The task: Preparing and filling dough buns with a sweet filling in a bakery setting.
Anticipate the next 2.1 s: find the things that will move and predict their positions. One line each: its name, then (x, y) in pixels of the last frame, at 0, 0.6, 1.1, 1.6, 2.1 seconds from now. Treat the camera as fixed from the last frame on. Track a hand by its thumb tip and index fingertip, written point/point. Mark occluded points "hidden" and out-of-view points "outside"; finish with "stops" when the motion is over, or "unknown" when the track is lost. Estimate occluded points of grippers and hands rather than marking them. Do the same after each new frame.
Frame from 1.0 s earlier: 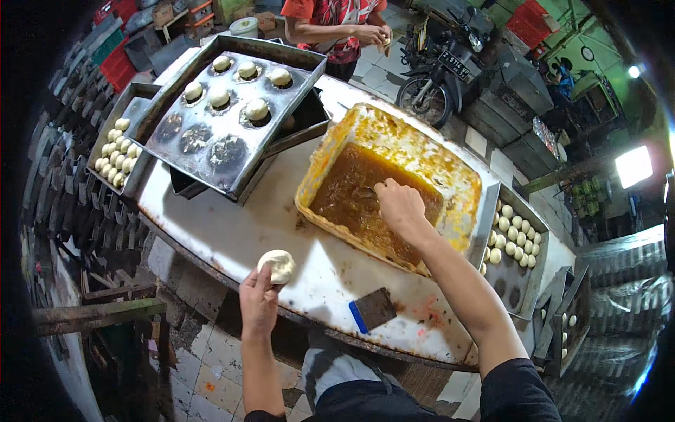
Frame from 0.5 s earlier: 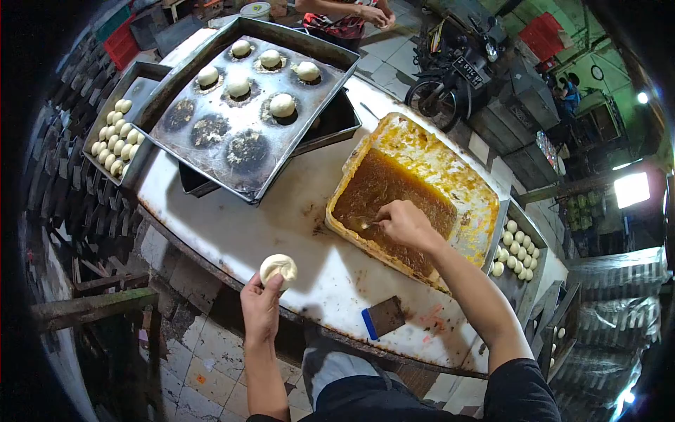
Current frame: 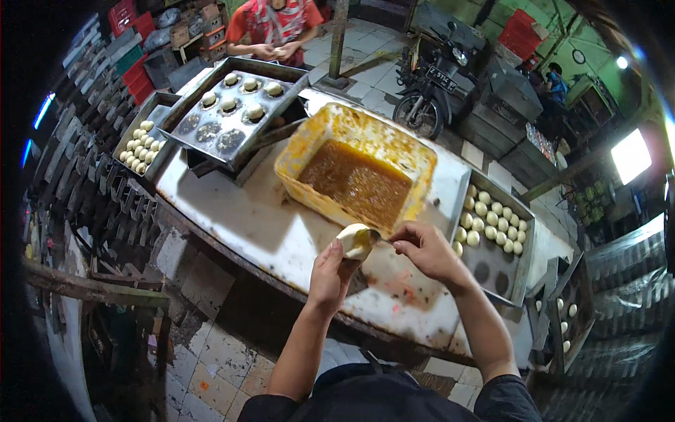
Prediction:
round piece of pale dough: (355, 242) (417, 345) outside outside hidden
small metal spoon: (380, 239) (446, 322) hidden hidden hidden
left hand: (337, 238)/(357, 233) (421, 360)/(418, 335) outside outside outside
right hand: (398, 243)/(395, 239) (440, 333)/(441, 320) outside outside outside

